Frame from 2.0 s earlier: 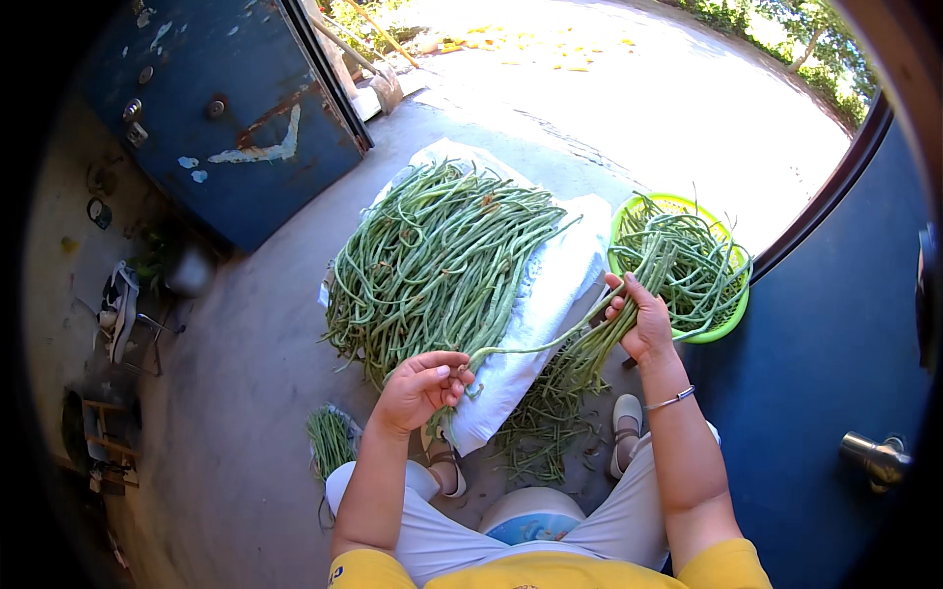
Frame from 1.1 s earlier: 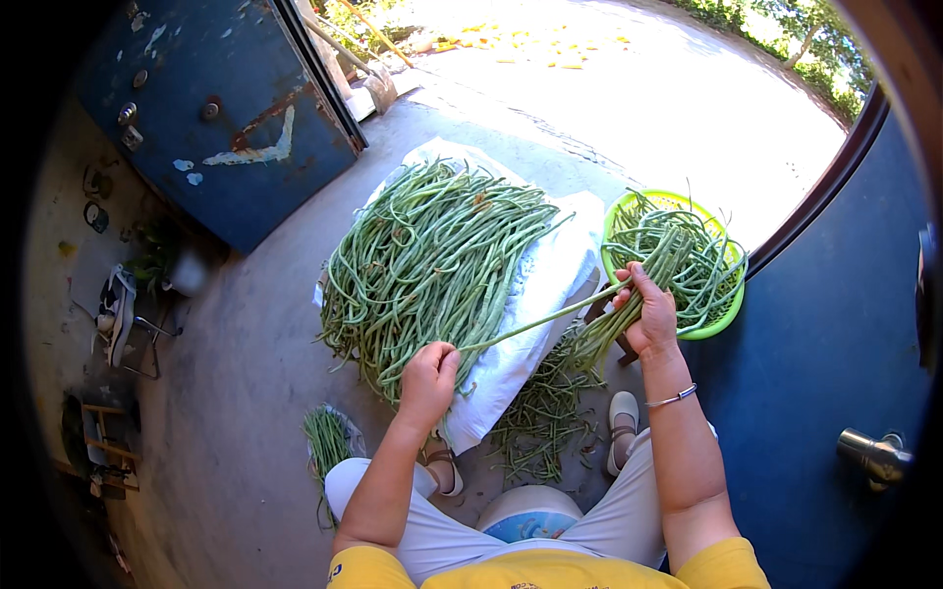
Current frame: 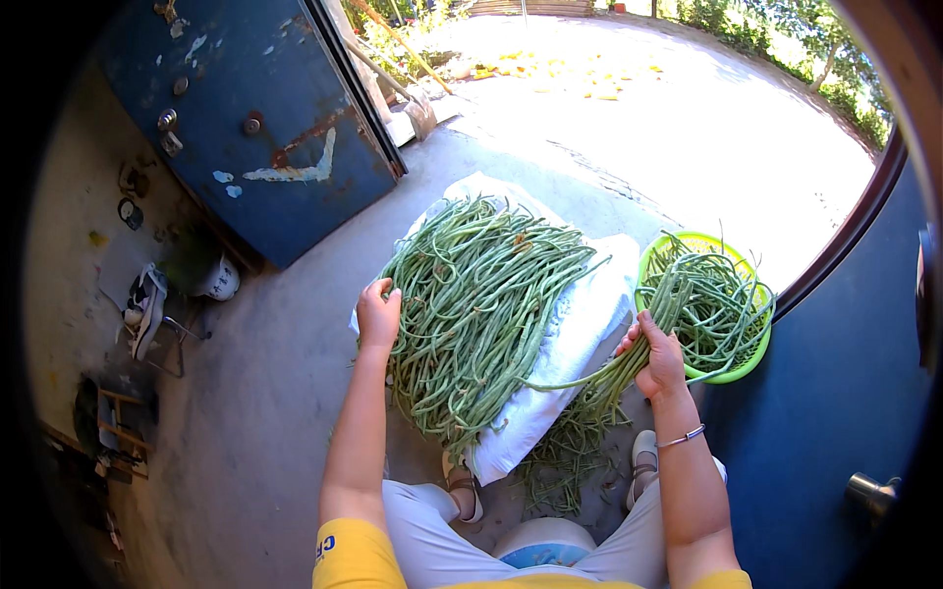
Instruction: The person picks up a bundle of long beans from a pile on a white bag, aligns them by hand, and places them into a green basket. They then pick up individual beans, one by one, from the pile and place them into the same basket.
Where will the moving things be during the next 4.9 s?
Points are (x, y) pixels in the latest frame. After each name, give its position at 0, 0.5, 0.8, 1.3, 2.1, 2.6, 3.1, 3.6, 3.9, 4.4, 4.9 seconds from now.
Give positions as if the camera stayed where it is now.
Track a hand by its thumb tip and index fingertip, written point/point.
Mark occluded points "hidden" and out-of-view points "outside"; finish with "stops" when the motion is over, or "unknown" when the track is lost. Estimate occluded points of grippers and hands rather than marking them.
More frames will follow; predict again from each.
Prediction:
bundle of long beans: (639, 346) (632, 344) (610, 381) (626, 370) (569, 397) (568, 398) (568, 399) (571, 396) (570, 397) (579, 379) (579, 370)
long green bean: (595, 374) (593, 377) (583, 403) hidden hidden hidden hidden hidden hidden hidden hidden
long green bean: hidden (434, 261) (565, 386) (587, 408) (555, 416) (556, 421) (559, 421) (559, 415) (559, 417) (567, 394) (550, 394)
left hand: (399, 292)/(390, 283) (431, 283)/(431, 281) (537, 419)/(532, 410) (557, 450)/(556, 439) (513, 363)/(521, 366) (504, 365)/(513, 372) (513, 367)/(513, 376) (493, 357)/(499, 361) (499, 362)/(502, 372) (515, 461)/(518, 454) (540, 407)/(548, 406)
right hand: (648, 311)/(643, 321) (629, 320)/(620, 325) (606, 343)/(602, 344) (617, 344)/(615, 345) (546, 399)/(546, 401) (545, 401)/(545, 403) (546, 407)/(545, 401) (549, 406)/(550, 398) (548, 407)/(548, 402) (557, 389)/(556, 386) (563, 358)/(556, 354)

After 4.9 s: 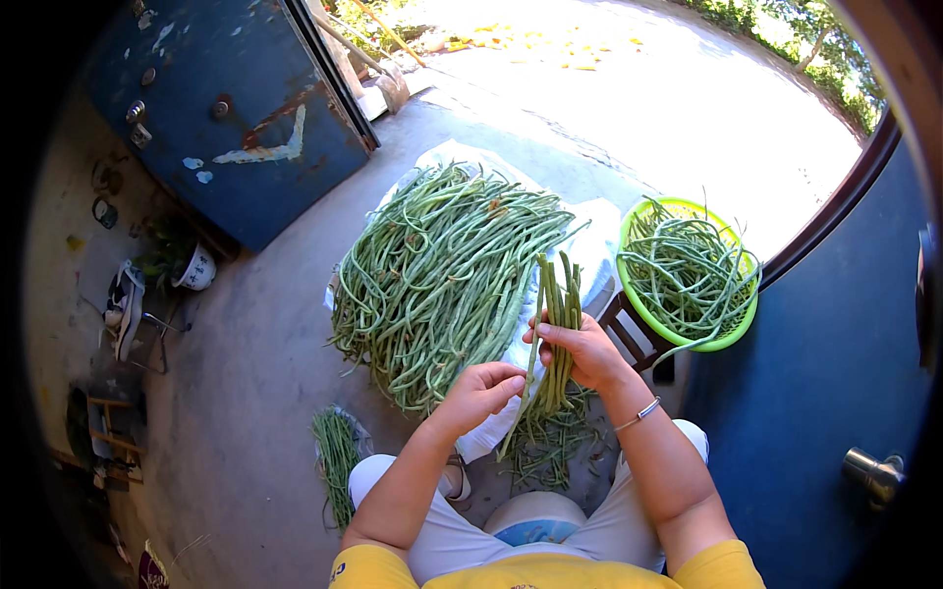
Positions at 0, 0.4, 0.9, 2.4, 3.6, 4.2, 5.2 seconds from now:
bundle of long beans: (560, 339) (578, 329) (598, 323) (639, 302) (642, 301) (583, 345) (617, 310)
long green bean: (530, 365) (541, 346) (552, 343) (577, 333) hidden hidden hidden
curly long green bean: hidden hidden hidden hidden hidden (451, 318) (574, 335)
left hand: (521, 379)/(529, 378) (519, 385)/(528, 387) (505, 380)/(513, 382) (494, 395)/(501, 402) (422, 257)/(412, 253) (439, 363)/(446, 365) (513, 362)/(510, 353)
right hand: (542, 326)/(534, 323) (567, 304)/(565, 298) (589, 298)/(579, 292) (645, 262)/(644, 266) (646, 272)/(643, 271) (570, 320)/(566, 322) (610, 290)/(610, 287)

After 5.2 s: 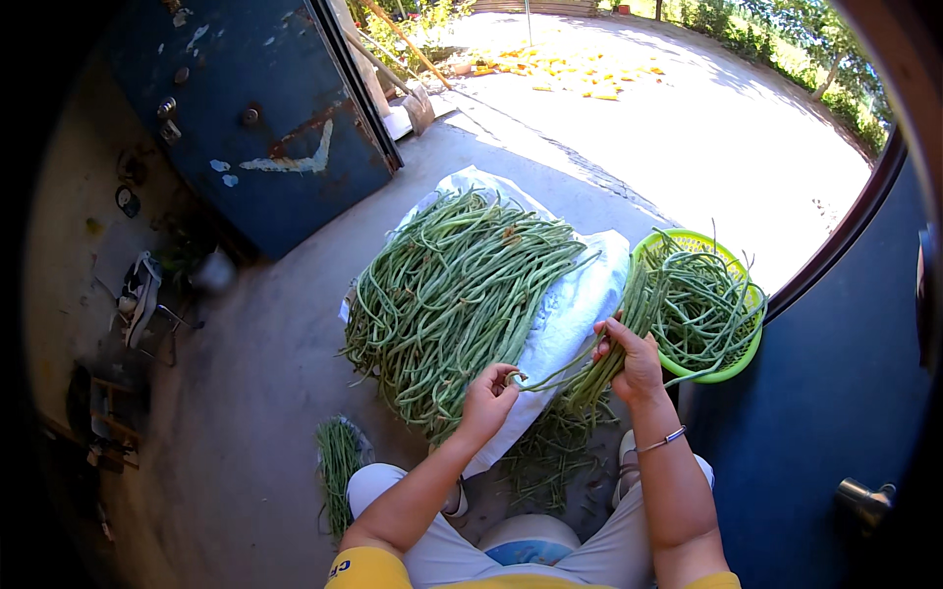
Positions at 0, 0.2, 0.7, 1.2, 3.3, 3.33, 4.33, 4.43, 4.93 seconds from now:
bundle of long beans: (620, 339) (624, 334) (636, 326) (630, 337) (603, 355) (598, 358) (577, 384) (577, 385) (567, 388)
curly long green bean: (578, 361) (576, 348) (587, 340) (585, 342) (579, 357) (575, 357) (549, 385) (549, 386) (545, 396)
left hand: (517, 383)/(516, 375) (511, 375)/(506, 355) (505, 385)/(504, 380) (504, 391)/(503, 384) (528, 416)/(530, 398) (529, 403)/(531, 382) (469, 344)/(478, 348) (471, 346)/(478, 354) (446, 339)/(458, 362)
right hand: (615, 319)/(614, 316) (623, 314)/(618, 310) (638, 305)/(631, 303) (628, 314)/(627, 311) (585, 347)/(583, 343) (578, 352)/(577, 349) (560, 391)/(554, 385) (559, 392)/(554, 388) (550, 401)/(549, 401)

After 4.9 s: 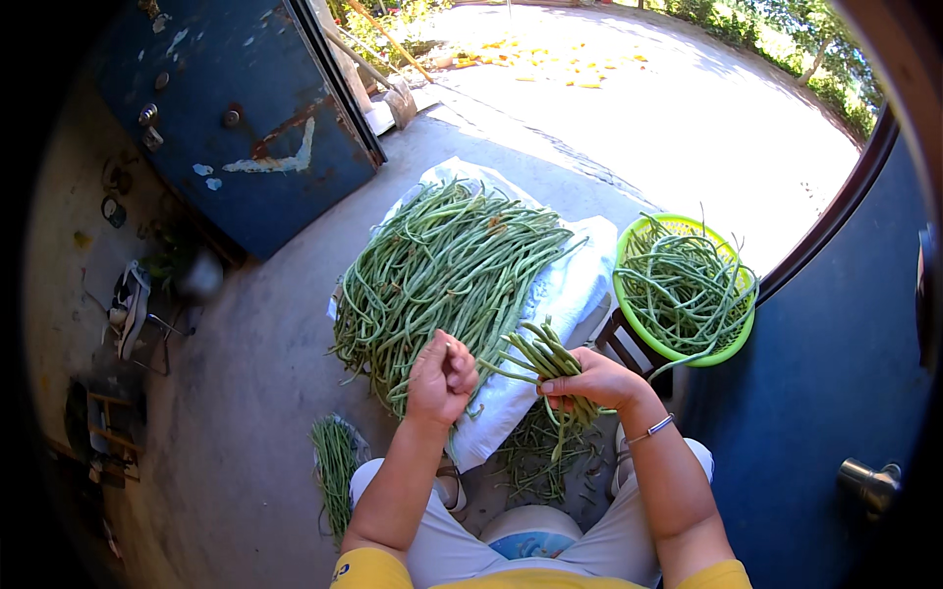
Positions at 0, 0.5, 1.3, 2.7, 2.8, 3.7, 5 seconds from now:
bundle of long beans: (561, 377) (590, 347) (615, 321) (610, 336) (604, 337) (583, 323) (584, 356)
pale long bean: hidden hidden hidden (478, 326) (470, 321) (488, 242) (488, 242)
left hand: (436, 332)/(450, 355) (501, 438)/(509, 422) (436, 283)/(425, 275) (472, 339)/(476, 339) (467, 335)/(469, 334) (402, 262)/(391, 257) (536, 429)/(536, 421)
right hand: (544, 390)/(544, 390) (578, 342)/(572, 341) (609, 302)/(601, 297) (602, 317)/(597, 314) (592, 318)/(588, 316) (570, 305)/(568, 305) (574, 335)/(576, 331)

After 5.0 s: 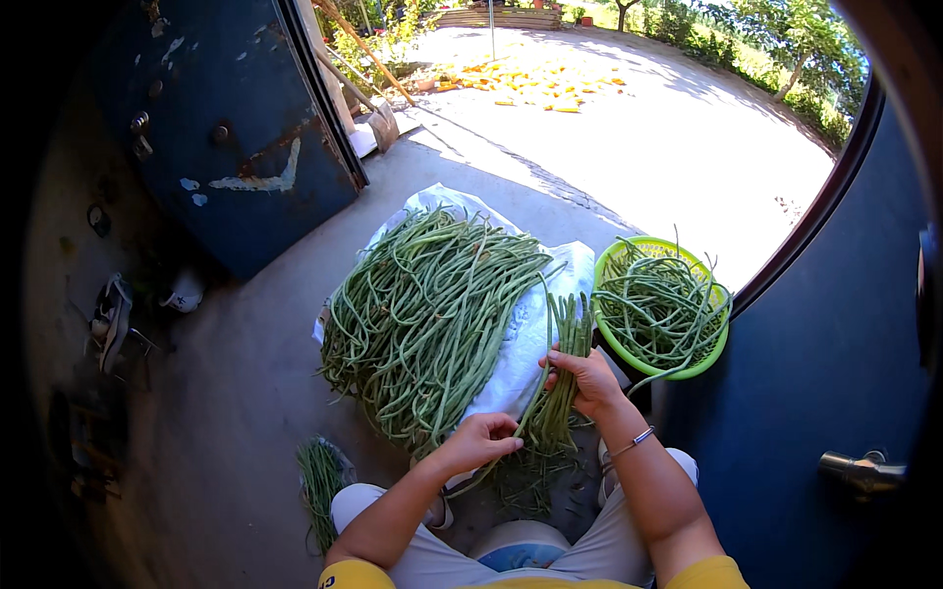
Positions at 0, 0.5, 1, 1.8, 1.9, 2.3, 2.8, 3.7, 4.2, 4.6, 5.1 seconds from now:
bundle of long beans: (564, 373) (569, 355) (524, 394) (560, 371) (564, 372) (545, 376) (599, 336) (625, 330) (626, 338) stops
long green bean: (533, 398) (526, 396) (509, 404) (550, 379) (554, 381) (515, 409) (520, 386) (517, 353) (517, 363) (509, 360) (522, 352)
left hand: (521, 443)/(520, 436) (510, 438)/(509, 435) (483, 377)/(487, 375) (470, 419)/(465, 430) (485, 451)/(480, 449) (515, 421)/(522, 411) (468, 443)/(479, 434) (407, 393)/(417, 389) (408, 395)/(422, 390) (399, 389)/(416, 380) (414, 389)/(424, 375)
right hand: (554, 353)/(555, 349) (561, 336)/(559, 333) (505, 400)/(506, 399) (542, 380)/(545, 378) (544, 378)/(546, 377) (537, 362)/(526, 358) (605, 305)/(599, 302) (638, 303)/(636, 291) (642, 299)/(638, 298) (641, 299)/(634, 303) (635, 302)/(628, 304)

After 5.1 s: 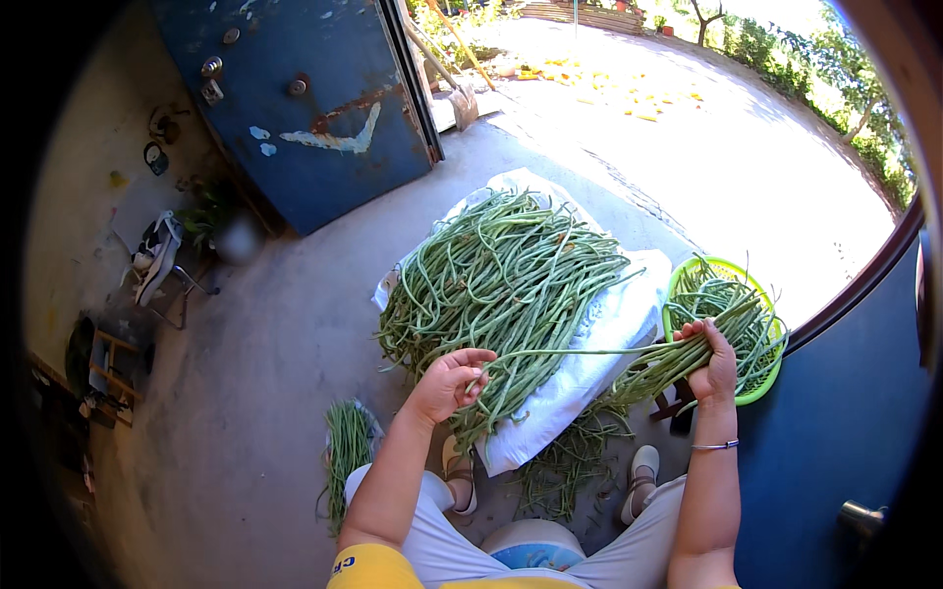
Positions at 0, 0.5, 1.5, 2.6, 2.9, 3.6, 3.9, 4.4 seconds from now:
bundle of long beans: (688, 353) (687, 348) (621, 392) (669, 363) stops
long green bean: (597, 350) (591, 385) hidden (581, 404) (582, 402) (582, 402) (586, 403) (605, 375)
long green bean: hidden hidden (599, 415) (623, 390) (621, 382) (621, 380) (617, 388) (612, 389)
left hand: (480, 371)/(492, 358) (441, 275)/(434, 274) (582, 455)/(576, 447) (556, 430)/(563, 435) (553, 417)/(558, 429) (548, 412)/(550, 422) (557, 433)/(563, 427) (517, 379)/(528, 384)
right hand: (709, 320)/(703, 321) (683, 331)/(681, 333) (609, 373)/(608, 374) (679, 332)/(674, 332) stops

